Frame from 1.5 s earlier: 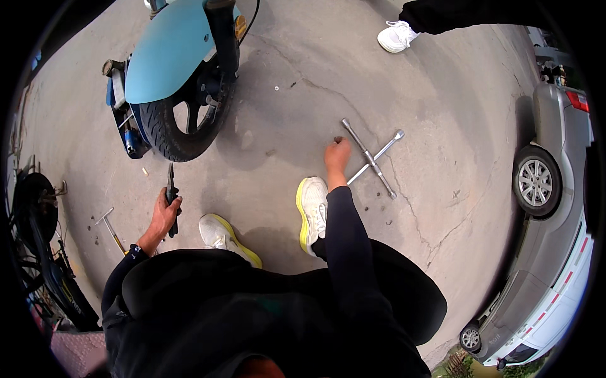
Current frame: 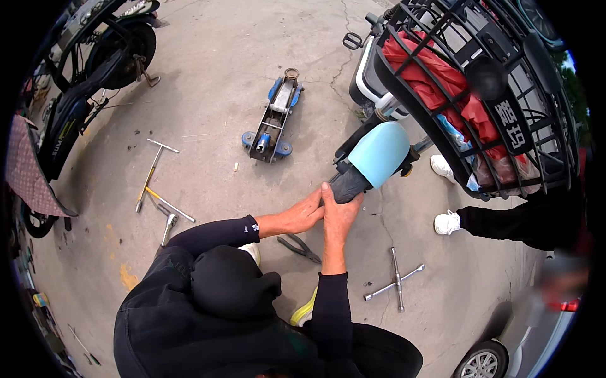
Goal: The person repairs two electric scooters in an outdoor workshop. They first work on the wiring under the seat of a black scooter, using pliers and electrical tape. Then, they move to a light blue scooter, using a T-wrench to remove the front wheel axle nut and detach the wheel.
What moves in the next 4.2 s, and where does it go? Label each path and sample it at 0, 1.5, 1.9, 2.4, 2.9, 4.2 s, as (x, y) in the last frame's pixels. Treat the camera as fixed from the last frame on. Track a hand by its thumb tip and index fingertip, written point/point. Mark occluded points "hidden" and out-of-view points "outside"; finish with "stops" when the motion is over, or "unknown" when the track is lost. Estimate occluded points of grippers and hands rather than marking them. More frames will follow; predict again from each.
blue floor jack: (275, 118) (322, 129) stops
light blue electric scooter: (426, 94) (426, 94) (447, 83) (434, 77) (499, 62) (493, 74)
scooter front wheel: (350, 180) (342, 203) (345, 196) hidden hidden (311, 211)
left hand: (329, 208)/(329, 185) (298, 142)/(315, 115) (317, 91)/(319, 70) unknown
right hand: (325, 184)/(356, 183) (344, 211)/(371, 207) (383, 202)/(364, 187) (365, 203)/(348, 196) (352, 189)/(331, 188) (364, 200)/(328, 202)

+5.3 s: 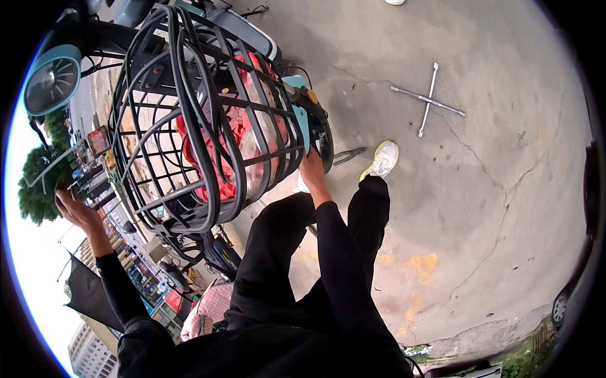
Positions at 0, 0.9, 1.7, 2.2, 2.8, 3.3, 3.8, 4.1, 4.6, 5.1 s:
black pliers: (348, 154) (351, 153) (356, 146) (347, 119) (339, 128) (337, 163) stops
light blue electric scooter: (194, 94) (267, 100) stops
scooter front wheel: (320, 142) (313, 150) (305, 160) (306, 161) (306, 162) (301, 162) (323, 130) (322, 133) (326, 130) (331, 135)
long axle bolt: hidden hidden hidden hidden hidden hidden (291, 134) (292, 134) (289, 154) (305, 156)
left hand: (64, 181)/(64, 172) (301, 152)/(296, 147) (305, 154)/(295, 134) (303, 154)/(294, 137) (305, 154)/(296, 137) (300, 156)/(292, 134) (291, 115)/(297, 114) (296, 114)/(303, 117) (284, 134)/(285, 134) (309, 126)/(308, 117)
right hand: (299, 147)/(306, 145) (349, 142)/(351, 144) (353, 162)/(364, 152) (341, 124)/(348, 121) (340, 131)/(344, 126) (315, 130)/(319, 112) (321, 125)/(319, 117) (316, 123)/(314, 118) (324, 125)/(320, 122) (328, 135)/(326, 129)

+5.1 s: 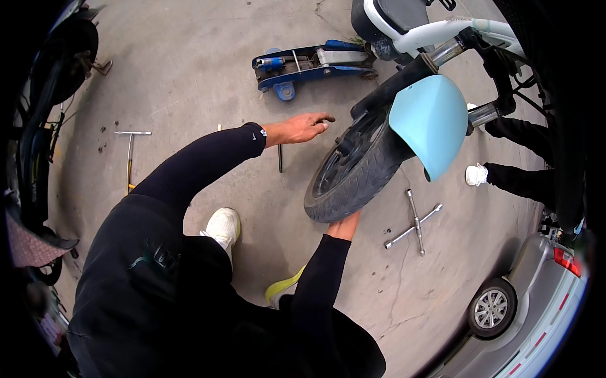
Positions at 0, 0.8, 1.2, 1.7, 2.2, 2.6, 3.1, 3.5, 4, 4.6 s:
scooter front wheel: (354, 172) (361, 165) (361, 165) (361, 161) (360, 161) (360, 158) (344, 153) (333, 157) (346, 172) (348, 172)
long axle bolt: (280, 156) (280, 156) (280, 149) (282, 145) (281, 141) (278, 160) stops
black drum brake plate with cable: hidden hidden hidden hidden hidden hidden (371, 153) (359, 148) stops
small metal axle spacer: (327, 122) (288, 124) hidden hidden hidden (258, 142) hidden hidden hidden hidden
left hand: (322, 132)/(328, 123) (281, 130)/(293, 123) (276, 147)/(281, 143) (275, 144)/(276, 141) (280, 140)/(278, 136) (257, 147)/(258, 143) (321, 150)/(310, 112) (371, 160)/(358, 114) (367, 156)/(357, 119) (371, 156)/(363, 119)
right hand: (356, 170)/(351, 160) (371, 155)/(363, 148) (370, 154)/(363, 147) (368, 153)/(365, 146) (369, 153)/(364, 147) (370, 154)/(364, 145) (362, 144)/(360, 142) (354, 148)/(353, 143) (362, 152)/(357, 145) (365, 155)/(359, 154)

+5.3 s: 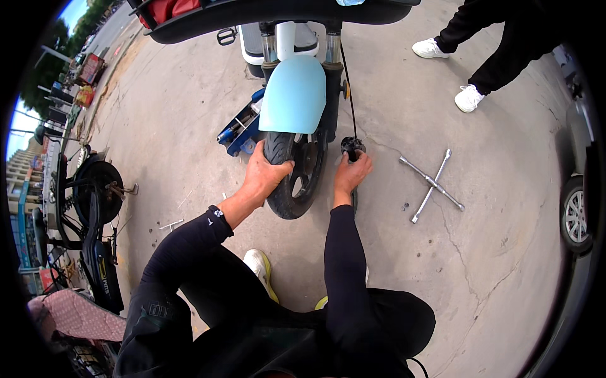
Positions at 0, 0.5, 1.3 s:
scooter front wheel: (294, 175) (287, 198) outside
left hand: (294, 163)/(274, 143) (285, 208)/(270, 194) outside
right hand: (347, 153)/(358, 153) (343, 175)/(350, 178) (500, 342)/(494, 338)

